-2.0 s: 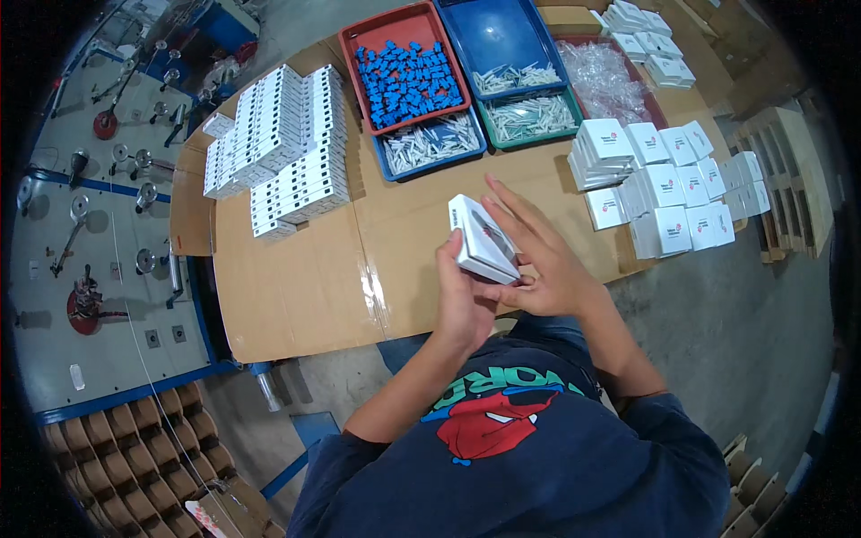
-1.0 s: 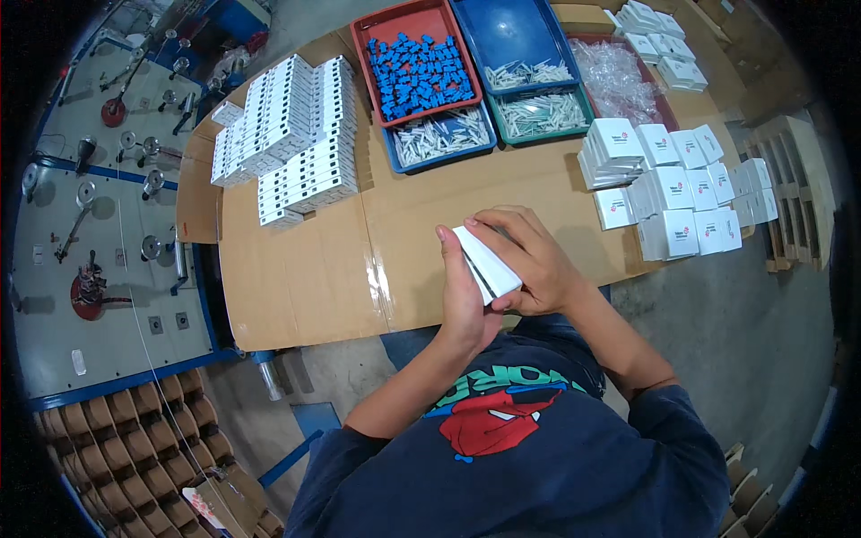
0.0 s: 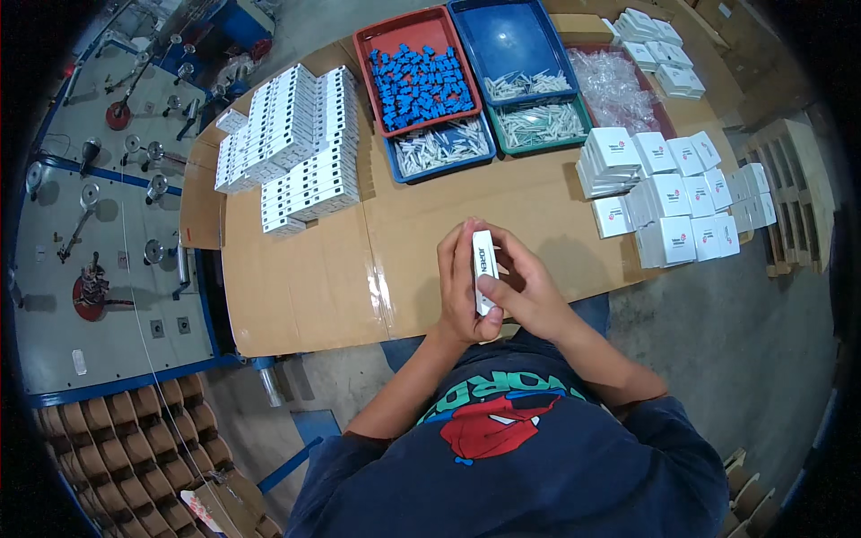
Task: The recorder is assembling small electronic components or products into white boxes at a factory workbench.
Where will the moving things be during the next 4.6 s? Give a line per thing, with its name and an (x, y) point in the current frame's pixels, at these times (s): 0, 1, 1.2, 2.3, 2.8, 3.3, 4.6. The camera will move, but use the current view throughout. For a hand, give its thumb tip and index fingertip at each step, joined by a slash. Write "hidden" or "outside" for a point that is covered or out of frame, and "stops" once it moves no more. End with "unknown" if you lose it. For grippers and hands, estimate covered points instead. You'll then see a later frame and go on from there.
white square base with molded interior: (482, 272) (475, 287) (475, 288) (466, 262) (475, 264) (449, 242) (411, 256)
white square cover plate: (492, 269) (483, 284) (484, 286) (484, 259) (492, 260) (469, 243) (492, 246)
left hand: (502, 307)/(460, 221) (494, 321)/(461, 247) (494, 325)/(460, 248) (430, 215)/(494, 217) (448, 226)/(495, 224) (445, 238)/(438, 206) (393, 286)/(383, 224)
right hand: (475, 282)/(475, 226) (486, 272)/(461, 250) (487, 272)/(462, 252) (476, 303)/(465, 225) (482, 304)/(471, 228) (489, 295)/(483, 208) (505, 226)/(478, 226)

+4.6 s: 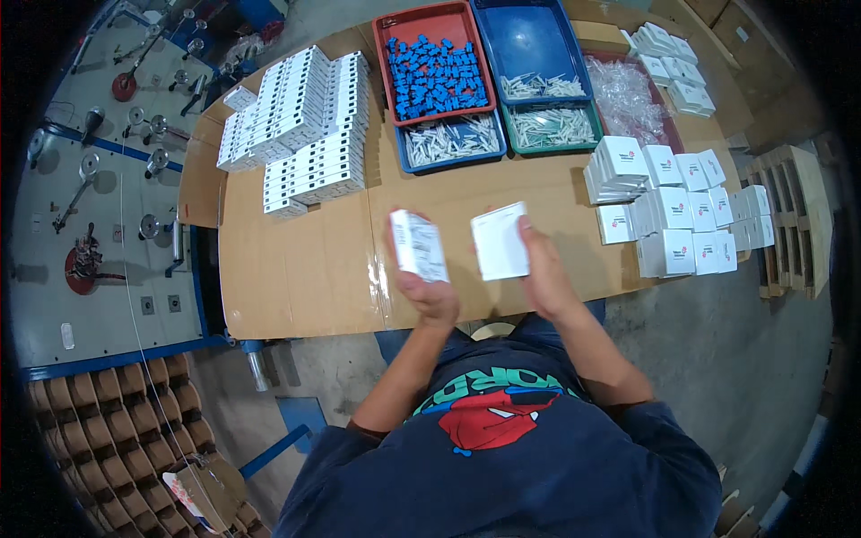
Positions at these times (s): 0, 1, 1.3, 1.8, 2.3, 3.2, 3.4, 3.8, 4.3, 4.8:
white square base with molded interior: (420, 246) (459, 245) stops
white square cover plate: (500, 242) (525, 238) stops
left hand: (399, 275)/(392, 212) (467, 275)/(433, 232) (471, 268)/(443, 225) (471, 269)/(444, 226) (442, 270)/(422, 243) (440, 272)/(420, 246) (440, 272)/(420, 246) (439, 274)/(420, 248) (434, 272)/(418, 246) (477, 225)/(472, 209)
right hand: (515, 224)/(487, 221) (530, 248)/(540, 221) (521, 256)/(532, 230) (527, 252)/(536, 228) (632, 123)/(626, 113) (621, 116)/(617, 107) (615, 129)/(614, 114) (629, 108)/(624, 102) (641, 102)/(641, 94) (648, 108)/(642, 100)

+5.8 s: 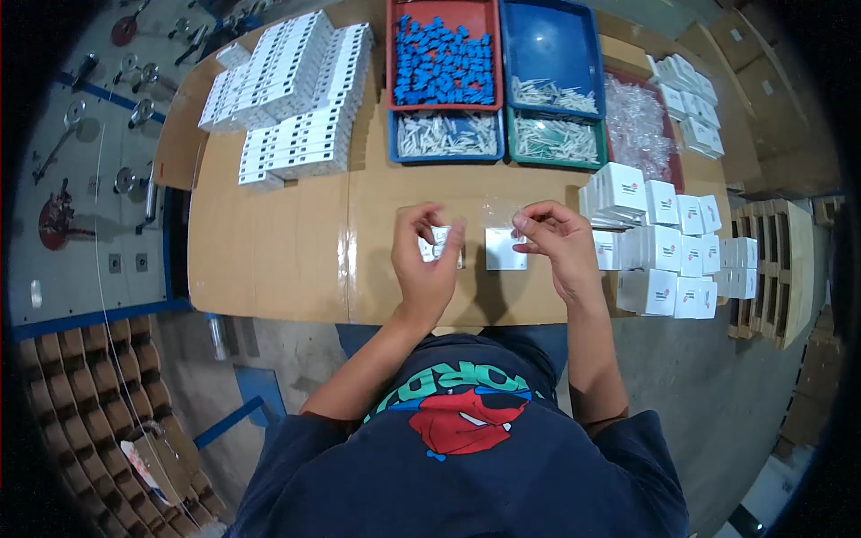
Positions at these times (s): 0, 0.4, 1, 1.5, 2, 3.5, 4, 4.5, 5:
small clear plastic bag: (503, 219) (474, 236) (467, 240) (468, 242) (473, 252) (464, 256) (463, 265) (469, 260) (472, 273)
left hand: (458, 221)/(440, 207) (478, 252)/(470, 241) (464, 245)/(459, 245) (466, 245)/(456, 245) (465, 247)/(476, 250) (459, 248)/(452, 245) (475, 288)/(472, 246) (478, 280)/(476, 246) (480, 291)/(479, 259)
right hand: (521, 218)/(519, 214) (485, 236)/(476, 229) (485, 248)/(476, 241) (484, 259)/(480, 251) (484, 268)/(479, 258) (478, 264)/(470, 248) (487, 281)/(475, 268) (539, 223)/(532, 211) (554, 140)/(552, 128)

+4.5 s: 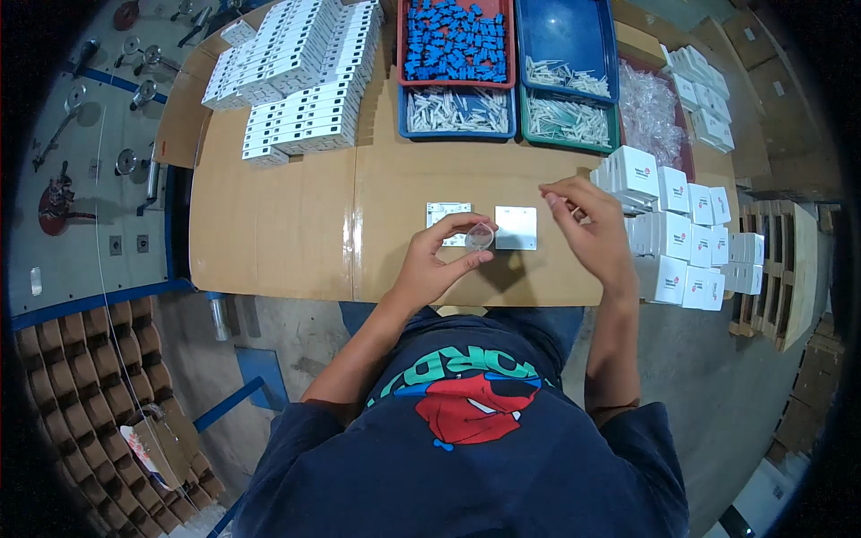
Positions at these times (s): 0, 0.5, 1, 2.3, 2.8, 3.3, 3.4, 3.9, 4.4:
small clear plastic bag: (479, 237) (481, 251) (476, 254) (474, 246) (462, 226) (475, 238) (475, 237) (470, 238) (463, 238)
small white plastic plug: hidden hidden hidden (571, 96) (542, 150) (483, 236) (463, 239) (459, 241) (454, 241)
left hand: (488, 258)/(486, 222) (489, 269)/(489, 236) (484, 271)/(483, 240) (482, 262)/(480, 233) (479, 235)/(469, 207) (487, 251)/(484, 222) (485, 249)/(482, 220) (481, 254)/(476, 224) (474, 251)/(470, 224)
right hand: (552, 201)/(545, 189) (565, 122)/(563, 110) (552, 115)/(552, 106) (569, 98)/(566, 98) (553, 153)/(546, 159) (488, 241)/(502, 254) (495, 229)/(507, 243) (550, 128)/(546, 124) (567, 74)/(566, 66)

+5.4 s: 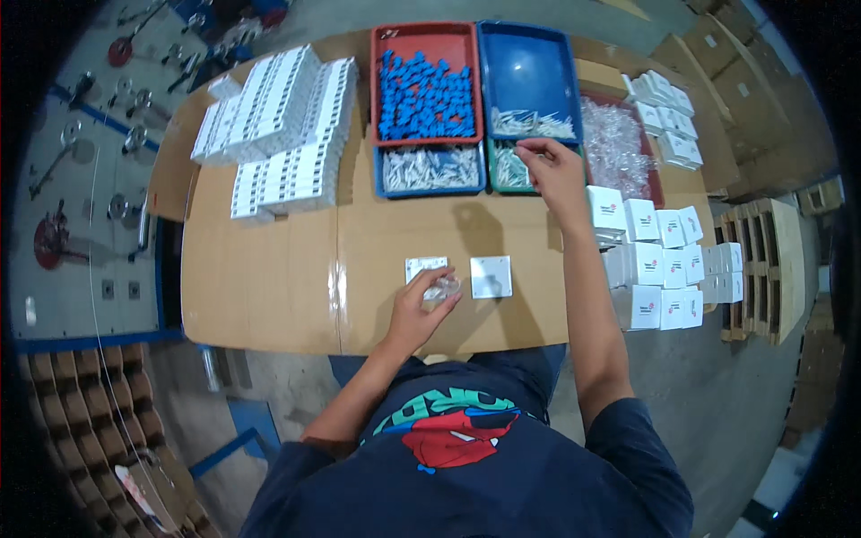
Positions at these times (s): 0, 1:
right hand: (519, 153)/(519, 151) (464, 224)/(464, 219)

